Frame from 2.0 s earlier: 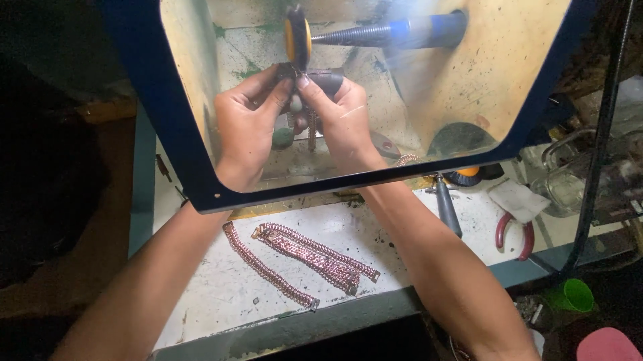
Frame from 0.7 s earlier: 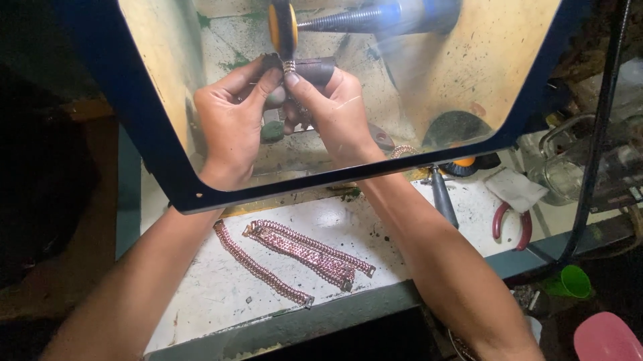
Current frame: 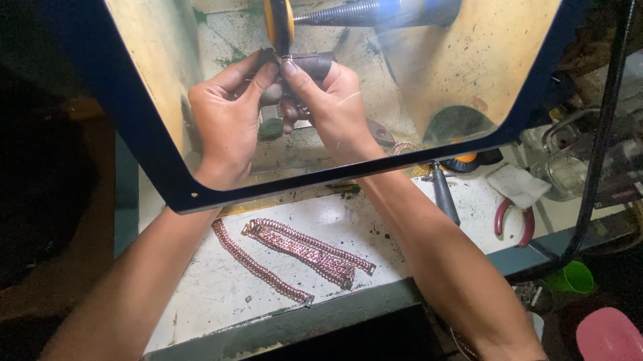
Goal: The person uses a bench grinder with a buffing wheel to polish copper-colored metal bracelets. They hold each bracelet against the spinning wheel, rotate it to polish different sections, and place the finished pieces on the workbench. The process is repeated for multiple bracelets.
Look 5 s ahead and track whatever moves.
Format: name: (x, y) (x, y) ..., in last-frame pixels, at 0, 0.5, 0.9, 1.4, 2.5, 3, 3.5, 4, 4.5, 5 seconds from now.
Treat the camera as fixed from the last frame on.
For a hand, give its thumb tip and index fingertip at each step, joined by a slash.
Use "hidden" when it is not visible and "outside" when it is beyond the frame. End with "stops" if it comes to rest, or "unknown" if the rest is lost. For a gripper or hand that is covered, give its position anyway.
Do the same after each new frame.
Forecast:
copper chain bracelet: (287, 63) (286, 64) (286, 68) (283, 66) (290, 72) (292, 87) (283, 92) (281, 79) (290, 63) (289, 63)
dark cylindrical support tube: (302, 66) (304, 66) (301, 67) (298, 67) (297, 73) (299, 89) (301, 82) (299, 83) (308, 64) (304, 62)
left hand: (277, 65)/(268, 45) (275, 66)/(267, 47) (272, 63)/(263, 47) (272, 61)/(263, 44) (280, 82)/(260, 52) (292, 94)/(293, 85) (275, 72)/(271, 63) (277, 66)/(273, 58) (261, 57)/(260, 42) (256, 53)/(255, 40)
right hand: (284, 67)/(275, 80) (286, 68)/(276, 77) (284, 80)/(271, 73) (281, 63)/(278, 82) (291, 92)/(279, 86) (288, 95)/(285, 117) (296, 82)/(294, 93) (285, 89)/(291, 99) (298, 62)/(312, 79) (295, 63)/(310, 76)

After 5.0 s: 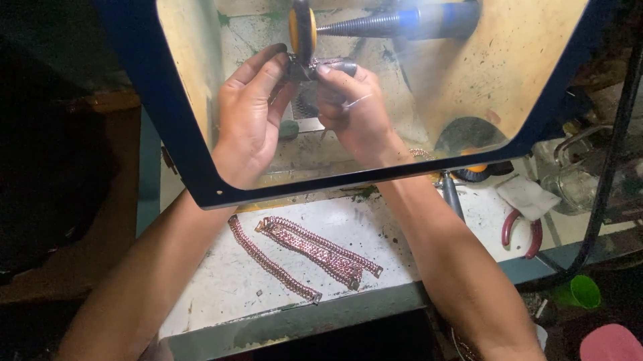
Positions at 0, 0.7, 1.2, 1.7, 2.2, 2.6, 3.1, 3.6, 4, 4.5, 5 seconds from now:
copper chain bracelet: (310, 70) (301, 81) (307, 81) (310, 79) stops
dark cylindrical support tube: (325, 69) (317, 82) (315, 79) (321, 71) stops
left hand: (280, 59)/(279, 47) (279, 65)/(282, 48) (277, 62)/(285, 54) (293, 70)/(296, 50) (293, 71)/(291, 51) stops
right hand: (317, 70)/(330, 83) (305, 91)/(298, 100) (302, 84)/(298, 96) (304, 85)/(295, 73) (305, 80)/(297, 77) (307, 77)/(297, 75) (304, 82)/(295, 75) (306, 80)/(295, 76) (308, 83)/(297, 75) stops

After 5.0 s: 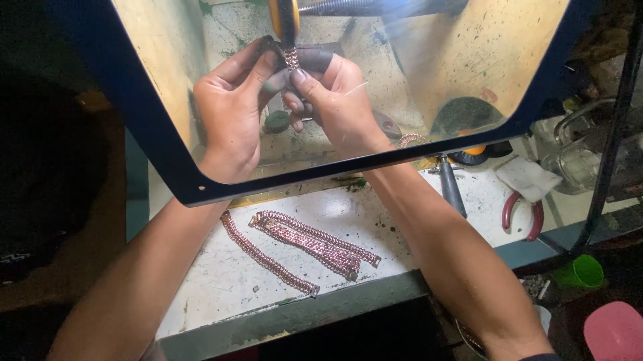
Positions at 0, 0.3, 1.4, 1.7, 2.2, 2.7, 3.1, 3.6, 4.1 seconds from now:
copper chain bracelet: (291, 60) (292, 60) (289, 64) (287, 57) (289, 55) (291, 61) (289, 66) (291, 79) (295, 97)
dark cylindrical support tube: (304, 59) (304, 59) (302, 56) (302, 57) (304, 60) (301, 68) (298, 74) (304, 84) (319, 74)
left hand: (273, 55)/(268, 38) (273, 56)/(266, 37) (272, 56)/(264, 36) (273, 56)/(264, 35) (274, 59)/(265, 38) (276, 74)/(265, 48) (279, 80)/(287, 72) (287, 78)/(287, 77) (280, 72)/(282, 69)
right hand: (290, 72)/(280, 60) (289, 71)/(280, 62) (287, 51)/(312, 79) (287, 52)/(307, 75) (287, 55)/(313, 89) (291, 80)/(283, 81) (291, 89)/(279, 81) (291, 97)/(295, 108) (321, 72)/(306, 80)

